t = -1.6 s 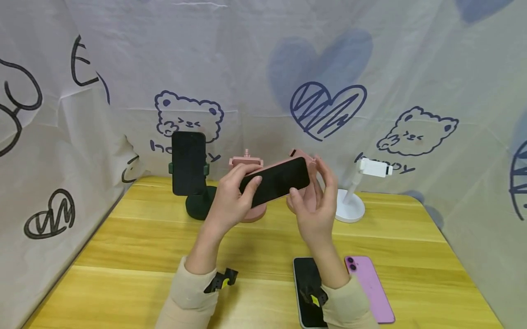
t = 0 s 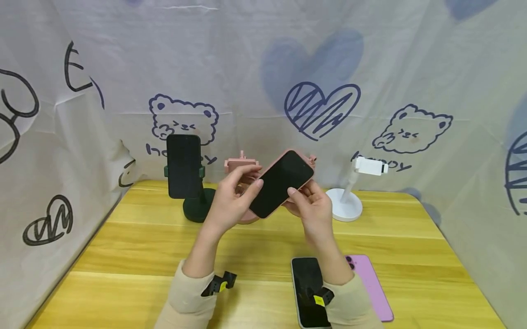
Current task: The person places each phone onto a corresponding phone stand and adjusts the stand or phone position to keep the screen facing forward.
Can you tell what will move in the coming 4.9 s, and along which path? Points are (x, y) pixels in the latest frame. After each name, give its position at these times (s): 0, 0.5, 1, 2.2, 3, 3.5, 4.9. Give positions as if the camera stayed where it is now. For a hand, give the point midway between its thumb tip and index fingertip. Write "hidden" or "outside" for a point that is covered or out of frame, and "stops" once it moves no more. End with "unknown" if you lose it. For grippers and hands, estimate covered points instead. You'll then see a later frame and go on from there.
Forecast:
phone in pink case: (279, 184) (273, 196) (271, 195) (272, 189) (273, 184) (269, 159) (252, 139)
left hand: (259, 175) (262, 182) (261, 181) (235, 160) (230, 164) stops
right hand: (286, 183) (282, 188) (281, 189) (275, 194) (275, 191) (272, 168) (256, 144)

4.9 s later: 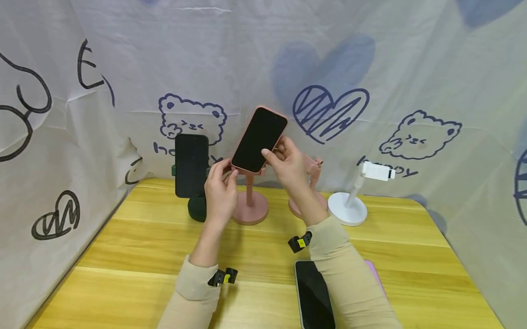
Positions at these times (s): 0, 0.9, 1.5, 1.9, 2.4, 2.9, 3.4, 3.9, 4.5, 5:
phone in pink case: (259, 140) (259, 140) (259, 141) (258, 142) (253, 143) (250, 144) (248, 144) stops
right hand: (264, 145) (262, 145) (262, 146) (261, 146) (257, 148) (254, 148) (258, 119) (258, 121) (257, 124) (255, 127)

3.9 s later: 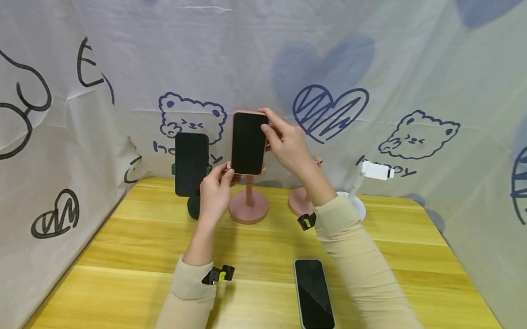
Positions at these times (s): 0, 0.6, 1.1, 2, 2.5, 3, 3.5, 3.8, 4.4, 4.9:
phone in pink case: (249, 143) (248, 144) (247, 146) (248, 150) (248, 153) (247, 156) (247, 157) (247, 161) stops
right hand: (258, 120) (258, 123) (256, 126) (258, 129) (257, 133) (257, 135) (257, 137) (257, 142) (256, 145) (263, 146)

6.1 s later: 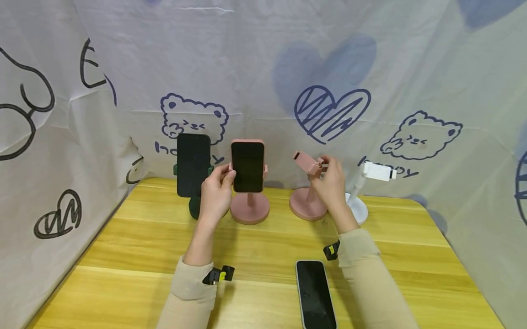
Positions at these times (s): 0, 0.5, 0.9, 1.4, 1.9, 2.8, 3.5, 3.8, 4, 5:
pink phone stand: (310, 187) (309, 188) (300, 193) (296, 200) stops
right hand: (313, 165) (313, 166) (306, 170) (300, 173) (299, 173) (299, 173) (299, 172) (298, 171) (299, 173) (303, 179)

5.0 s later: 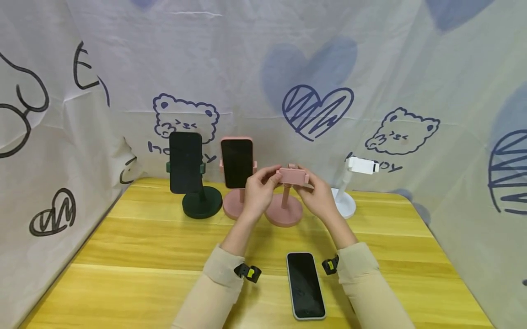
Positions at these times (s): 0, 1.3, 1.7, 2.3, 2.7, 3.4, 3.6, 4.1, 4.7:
phone in white case: (306, 285) (306, 286) (308, 285) (300, 265) (291, 245) (291, 230) (291, 227) (294, 219) (297, 215)
right hand: (293, 175) (293, 264) (294, 263) (292, 238) (289, 220) (294, 207) (296, 205) (301, 199) (305, 195)

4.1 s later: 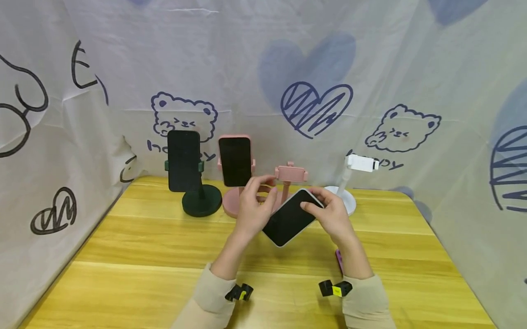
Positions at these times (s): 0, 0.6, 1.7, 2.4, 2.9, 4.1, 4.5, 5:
phone in white case: (292, 218) (295, 213) (289, 190) (309, 182) (309, 182) (312, 142) (306, 144) (303, 147)
left hand: (275, 183) (283, 202) (274, 186) (271, 170) stops
right hand: (300, 197) (303, 193) (292, 195) (308, 189) (309, 188) (311, 148) (306, 150) (304, 152)

